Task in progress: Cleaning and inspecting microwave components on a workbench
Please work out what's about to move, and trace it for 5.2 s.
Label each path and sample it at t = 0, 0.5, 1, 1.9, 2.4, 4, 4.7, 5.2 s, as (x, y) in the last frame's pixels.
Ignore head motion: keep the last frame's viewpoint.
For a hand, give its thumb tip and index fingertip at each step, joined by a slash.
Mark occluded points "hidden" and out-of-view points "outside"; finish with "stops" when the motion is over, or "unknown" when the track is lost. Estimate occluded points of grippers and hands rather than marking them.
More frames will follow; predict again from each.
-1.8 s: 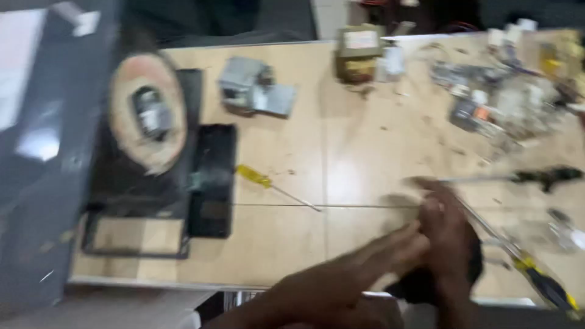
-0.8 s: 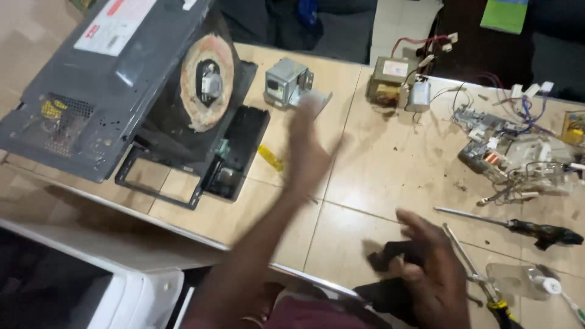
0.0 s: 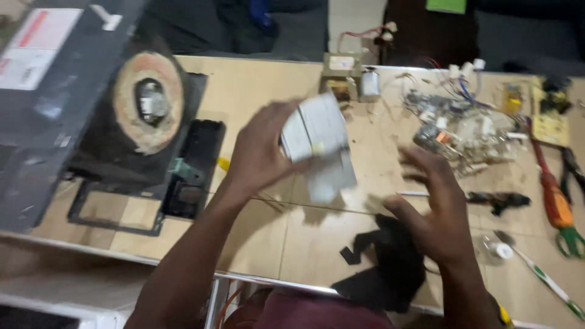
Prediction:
silver metal magnetron: (313, 130) (383, 230) (387, 241) (354, 210) (336, 206) (378, 223) (385, 207) (372, 195)
grey sheet metal bracket: (329, 178) (373, 283) (385, 241) (403, 175) (391, 162) (440, 207) (440, 204) (433, 192)
left hand: (318, 159)/(304, 104) (378, 258)/(397, 201) (358, 309)/(370, 174) (362, 249)/(329, 188) (318, 222)/(334, 197) (369, 245)/(379, 251) (357, 229)/(355, 183) (377, 222)/(360, 178)
right hand: (387, 194)/(404, 148) (406, 290)/(424, 182) (396, 263)/(433, 209) (391, 253)/(431, 195) (432, 245)/(467, 209) (440, 278)/(405, 213) (411, 230)/(414, 195) (397, 218)/(410, 184)

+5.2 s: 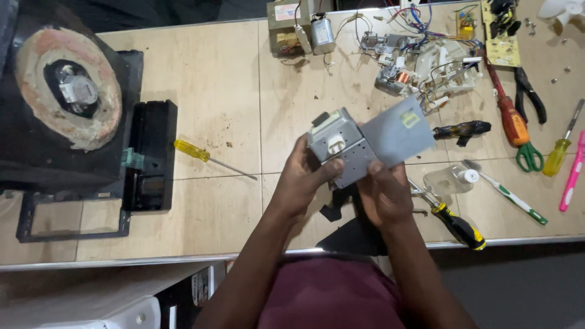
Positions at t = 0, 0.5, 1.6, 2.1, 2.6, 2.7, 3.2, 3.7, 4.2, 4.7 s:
silver metal magnetron: (340, 146) (331, 139) (309, 132) (301, 134) (322, 140) (319, 142) (311, 129) (314, 136) (326, 165) (313, 167)
grey sheet metal bracket: (399, 133) (397, 116) (370, 116) (372, 112) (376, 106) (380, 106) (363, 90) (361, 101) (373, 160) (370, 154)
pink toothbrush: (572, 172) (572, 172) (572, 172) (571, 160) (506, 155) (397, 164) (344, 123) (354, 126) (330, 158) (428, 107)
black cloth rag: (352, 228) (352, 228) (363, 184) (347, 196) stops
left hand: (346, 170)/(324, 130) (338, 167)/(309, 120) (328, 163)/(289, 123) (318, 165)/(274, 129) (328, 165)/(290, 124) (327, 167)/(291, 126) (315, 156)/(275, 118) (313, 162)/(283, 122) (314, 193)/(312, 136) (318, 198)/(274, 138)
right hand: (367, 163)/(376, 127) (426, 199)/(425, 184) (325, 226)/(338, 187) (562, 178)/(574, 186) (471, 211)/(468, 200) (436, 193)/(434, 172) (381, 181)/(366, 146) (390, 170)/(374, 141) (391, 139)/(365, 133) (472, 113)/(441, 104)

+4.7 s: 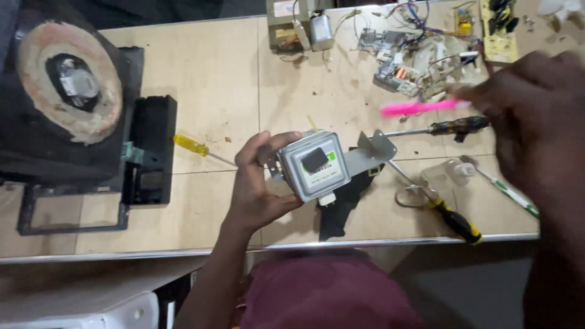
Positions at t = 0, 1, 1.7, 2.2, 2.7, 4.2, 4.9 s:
silver metal magnetron: (313, 166) (304, 150) (277, 126) (278, 133) (295, 143) (287, 131) (255, 97)
grey sheet metal bracket: (369, 154) (360, 124) (322, 90) (325, 98) (349, 114) (339, 112) (292, 228)
pink toothbrush: (428, 107) (350, 130) (363, 132) (334, 159) (351, 149) (468, 91) (282, 252)
left hand: (318, 197)/(274, 136) (306, 178)/(280, 127) (287, 156)/(244, 114) (288, 158)/(244, 117) (299, 171)/(265, 129) (302, 155)/(252, 107) (273, 122)/(223, 92)
right hand: (471, 112)/(440, 103) (398, 171)/(378, 155) (389, 169)/(373, 143) (394, 181)/(361, 154) (382, 115)/(370, 130) (499, 84)/(518, 84) (305, 232)/(299, 209)

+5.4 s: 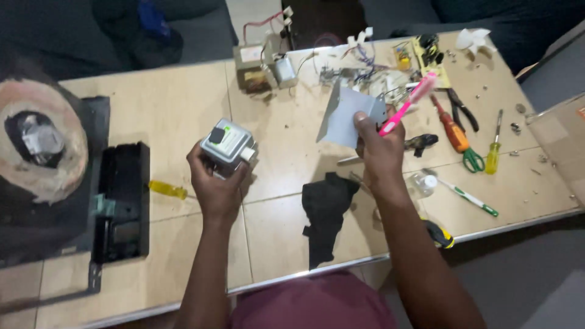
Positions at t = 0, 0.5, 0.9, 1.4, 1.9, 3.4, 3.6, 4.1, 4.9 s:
silver metal magnetron: (227, 146) (249, 149) (193, 133) (188, 121) (224, 130) (322, 165) (318, 173) (280, 154) (304, 171)
grey sheet metal bracket: (349, 116) (351, 108) (347, 114) (341, 118) (316, 131) (315, 121) stops
pink toothbrush: (407, 105) (413, 99) (410, 101) (400, 100) (336, 103) (354, 117) (347, 125) (333, 161) (304, 176)
left hand: (251, 165)/(210, 142) (251, 173)/(225, 140) (201, 152)/(173, 124) (195, 142)/(176, 101) (227, 155)/(213, 118) (305, 204)/(284, 122) (313, 214)/(305, 123) (301, 178)/(261, 134) (316, 204)/(274, 136)
right hand: (358, 113)/(366, 113) (358, 106)/(366, 106) (355, 109)/(365, 110) (349, 111)/(360, 116) (319, 131)/(333, 110) (328, 163)/(333, 131) (333, 150)/(338, 117) (357, 187)/(345, 168) (369, 191)/(335, 157)

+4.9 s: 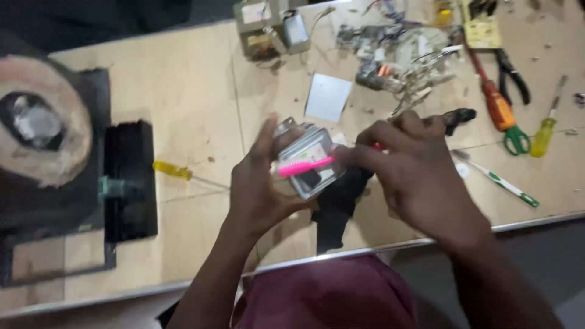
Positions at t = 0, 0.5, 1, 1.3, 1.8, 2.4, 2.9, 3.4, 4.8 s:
silver metal magnetron: (309, 161) (315, 169) (285, 144) (294, 146) (292, 144) (284, 154) (284, 154) (279, 147) (323, 219)
pink toothbrush: (311, 164) (321, 149) (348, 136) (318, 166) (327, 158) (356, 104) (323, 140) (354, 116) (421, 180)
left hand: (324, 196)/(273, 122) (326, 195)/(263, 129) (309, 175)/(227, 98) (309, 181)/(232, 92) (313, 173)/(228, 90) (300, 188)/(222, 90) (298, 187)/(223, 86) (298, 188)/(218, 82) (310, 262)/(329, 164)
right hand: (385, 183)/(347, 143) (389, 126)/(358, 120) (403, 140)/(375, 127) (382, 134)/(357, 138) (402, 126)/(366, 124) (377, 98)/(367, 87) (362, 101)/(350, 109) (381, 106)/(373, 101) (371, 225)/(316, 171)

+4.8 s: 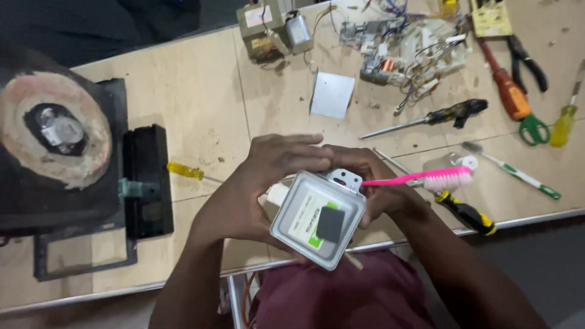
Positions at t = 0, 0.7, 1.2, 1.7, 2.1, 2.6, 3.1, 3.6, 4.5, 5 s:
silver metal magnetron: (318, 218) (268, 125) (272, 126) (287, 138) (273, 135) (302, 144) (327, 151) (316, 149) (295, 153) (306, 167)
pink toothbrush: (416, 178) (337, 148) (326, 142) (323, 132) (366, 173) (388, 127) (393, 122) (386, 143) (368, 127) (359, 135)
left hand: (305, 259)/(322, 164) (285, 145)/(236, 104) (285, 142)/(240, 107) (302, 153)/(258, 115) (290, 153)/(244, 113) (317, 163)/(276, 122) (336, 178)/(291, 118) (325, 200)/(274, 130) (314, 196)/(256, 135) (316, 207)/(270, 147)
right hand: (365, 223)/(313, 171) (357, 199)/(348, 156) (369, 199)/(343, 155) (364, 191)/(344, 150) (396, 208)/(377, 173) (356, 163)/(357, 124) (361, 165)/(346, 137) (356, 199)/(366, 117) (422, 159)/(404, 140) (398, 145)/(380, 133)

